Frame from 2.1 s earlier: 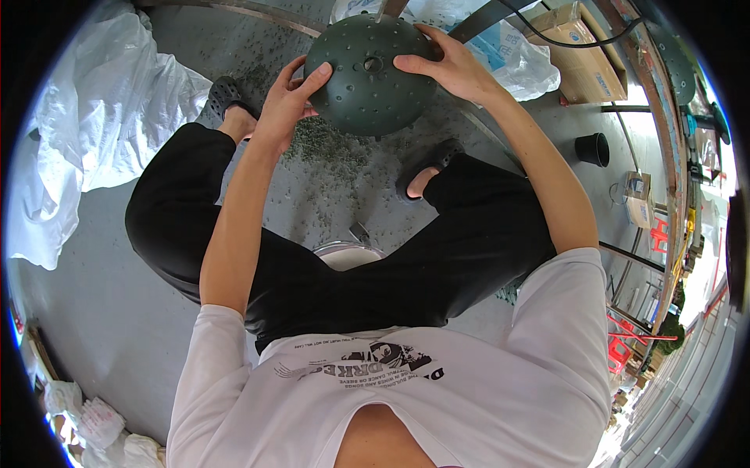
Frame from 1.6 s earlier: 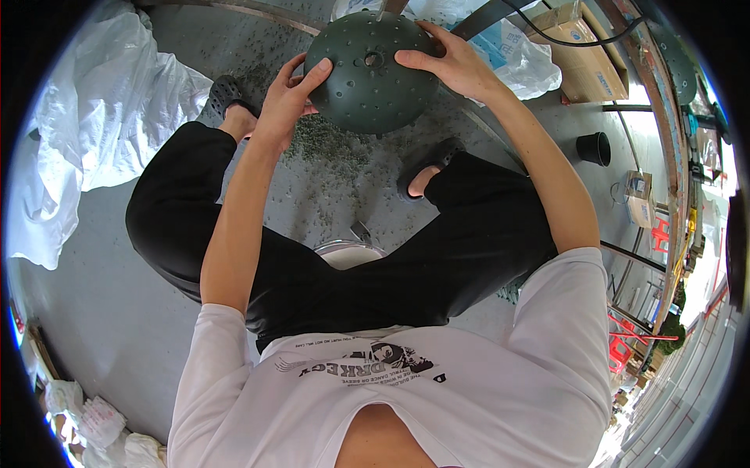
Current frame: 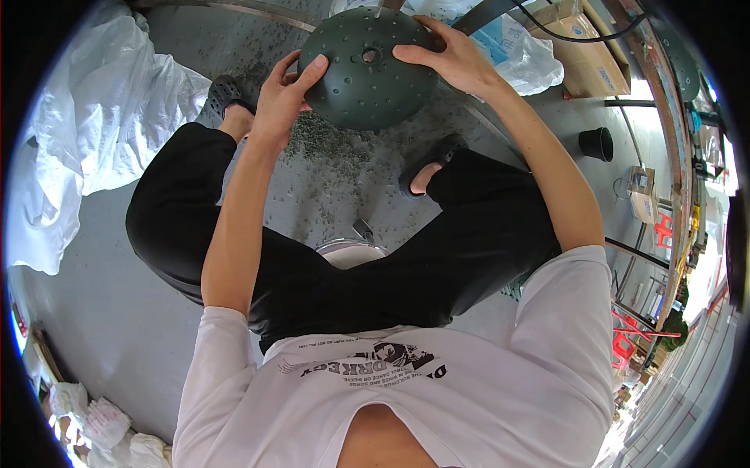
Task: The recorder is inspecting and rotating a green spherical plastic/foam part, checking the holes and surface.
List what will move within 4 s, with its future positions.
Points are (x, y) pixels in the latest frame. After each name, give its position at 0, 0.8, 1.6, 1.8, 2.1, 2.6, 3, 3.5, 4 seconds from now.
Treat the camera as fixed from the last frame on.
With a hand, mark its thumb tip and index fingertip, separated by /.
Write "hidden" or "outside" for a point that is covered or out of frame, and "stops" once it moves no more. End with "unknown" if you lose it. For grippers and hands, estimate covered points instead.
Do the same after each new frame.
dark green perforated plastic dome: (368, 68) (369, 69) (376, 82) (385, 89) (387, 94) (393, 108) (394, 114) (377, 114) (365, 115)
left hand: (324, 60)/(303, 56) (326, 45)/(301, 45) (333, 71)/(318, 70) (347, 78)/(327, 71) (350, 80)/(330, 70) (349, 85)/(335, 84) (351, 88)/(337, 85) (348, 91)/(322, 81) (341, 94)/(311, 80)
right hand: (397, 54)/(413, 22) (402, 32)/(412, 15) (401, 74)/(417, 36) (402, 57)/(424, 48) (414, 48)/(425, 57) (415, 84)/(405, 50) (421, 99)/(409, 68) (414, 97)/(419, 89) (410, 99)/(415, 93)

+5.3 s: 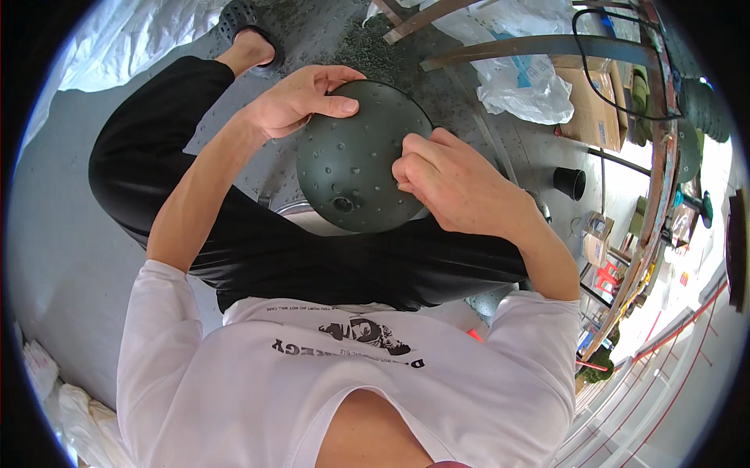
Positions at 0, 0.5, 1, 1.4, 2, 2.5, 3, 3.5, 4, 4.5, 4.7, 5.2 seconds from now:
dark green perforated plastic dome: (364, 156) (358, 153) (349, 121) (347, 108) (364, 119) (372, 110) (362, 95) (365, 120) (432, 189) (447, 209) (450, 211) (456, 208)
left hand: (359, 109)/(374, 86) (363, 76)/(362, 106) (352, 58)/(339, 81) (349, 57)/(330, 80) (365, 138)/(365, 128) (366, 156)/(365, 146) (340, 126)/(352, 103) (317, 108)/(351, 89) (386, 124)/(420, 124) (426, 155)/(424, 141) (420, 171)/(406, 139) (416, 225)/(412, 177)
right hand: (411, 188)/(411, 183) (409, 176)/(419, 158) (411, 146)/(418, 142) (403, 134)/(414, 134) (405, 134)/(416, 138) (408, 128)/(419, 135) (459, 113)/(456, 105) (428, 128)/(413, 101) (484, 175)/(475, 162) (496, 206)/(483, 184) (500, 206)/(487, 181) (508, 202)/(495, 178)

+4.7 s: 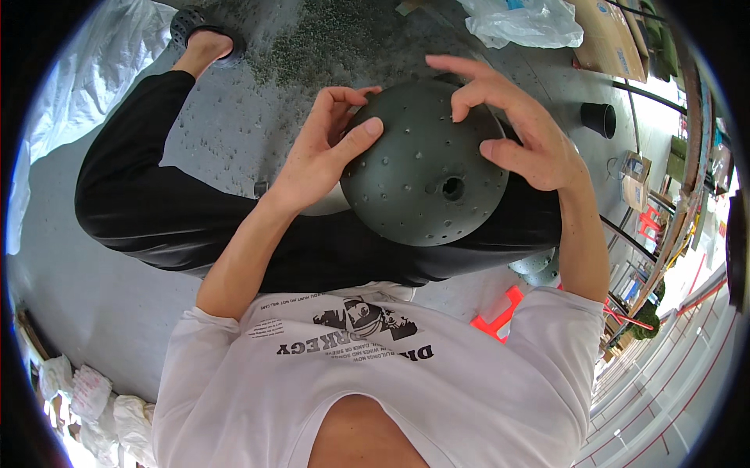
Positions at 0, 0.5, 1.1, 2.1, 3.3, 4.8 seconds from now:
dark green perforated plastic dome: (424, 163) (429, 157) (448, 154) (470, 146) (640, 244) (518, 242)
left hand: (376, 121)/(360, 89) (385, 188)/(366, 131) (392, 206)/(377, 135) (417, 207)/(398, 115) (559, 267)/(672, 227) (482, 219)/(511, 196)
right hand: (491, 146)/(462, 114) (501, 138)/(475, 109) (494, 131)/(460, 95) (514, 144)/(488, 90) (616, 305)/(672, 264) (483, 234)/(507, 226)

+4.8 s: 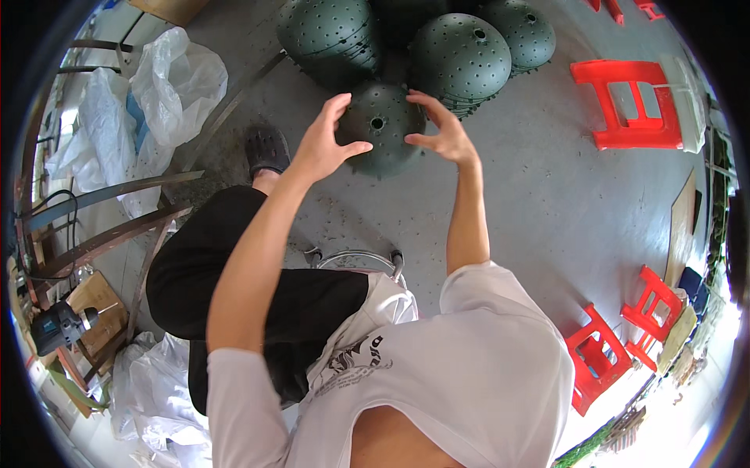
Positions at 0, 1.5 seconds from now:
dark green perforated plastic dome: (380, 129) (215, 320)
left hand: (369, 153)/(350, 100) (183, 310)/(167, 290)

